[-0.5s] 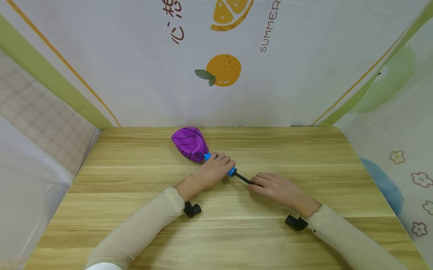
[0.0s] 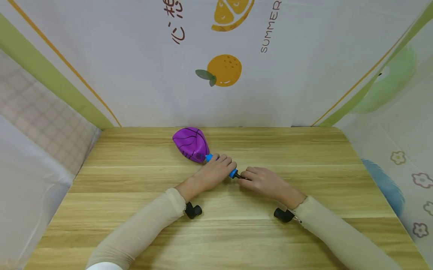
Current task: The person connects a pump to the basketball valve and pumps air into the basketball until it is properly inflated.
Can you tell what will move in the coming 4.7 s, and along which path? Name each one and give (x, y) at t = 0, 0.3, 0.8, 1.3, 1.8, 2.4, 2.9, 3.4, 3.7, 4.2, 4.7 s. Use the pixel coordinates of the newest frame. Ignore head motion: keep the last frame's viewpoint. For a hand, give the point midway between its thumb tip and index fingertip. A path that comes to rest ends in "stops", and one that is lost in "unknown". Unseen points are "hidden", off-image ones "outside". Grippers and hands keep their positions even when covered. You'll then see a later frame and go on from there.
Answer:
right hand: (238, 181) (237, 180) (248, 189) (264, 198) (251, 190) (237, 182) (240, 184) (255, 194) (260, 198) (246, 188) (236, 180)

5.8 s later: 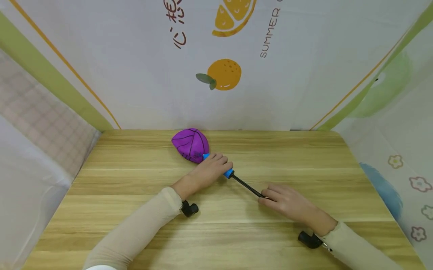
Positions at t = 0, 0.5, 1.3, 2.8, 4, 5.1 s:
right hand: (259, 200) (249, 193) (235, 185) (237, 184) (261, 199) (233, 182)

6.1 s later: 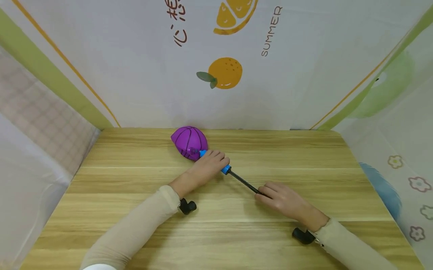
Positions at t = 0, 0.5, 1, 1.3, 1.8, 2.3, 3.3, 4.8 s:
right hand: (255, 197) (243, 189) (234, 182) (236, 184) (255, 196) (248, 190) (243, 185) (233, 178)

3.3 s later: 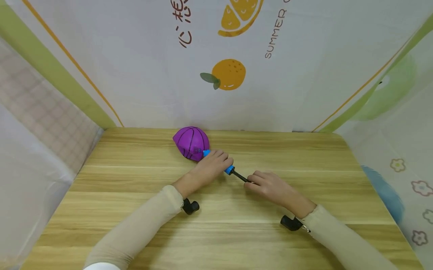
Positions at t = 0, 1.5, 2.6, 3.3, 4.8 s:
right hand: (245, 186) (235, 178) (256, 195) (245, 187) (259, 196)

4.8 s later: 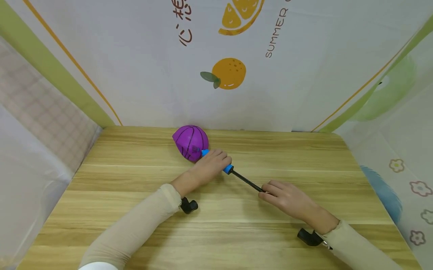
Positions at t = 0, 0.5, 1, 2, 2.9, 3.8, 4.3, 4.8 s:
right hand: (259, 196) (247, 187) (236, 177) (258, 196) (236, 180) (247, 189) (257, 196) (244, 186)

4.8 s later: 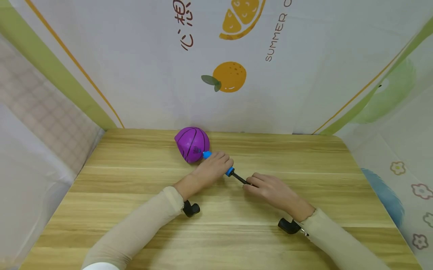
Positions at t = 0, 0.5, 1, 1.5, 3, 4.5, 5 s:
right hand: (244, 188) (234, 181) (240, 187) (254, 199) (235, 183) (239, 185) (234, 182)

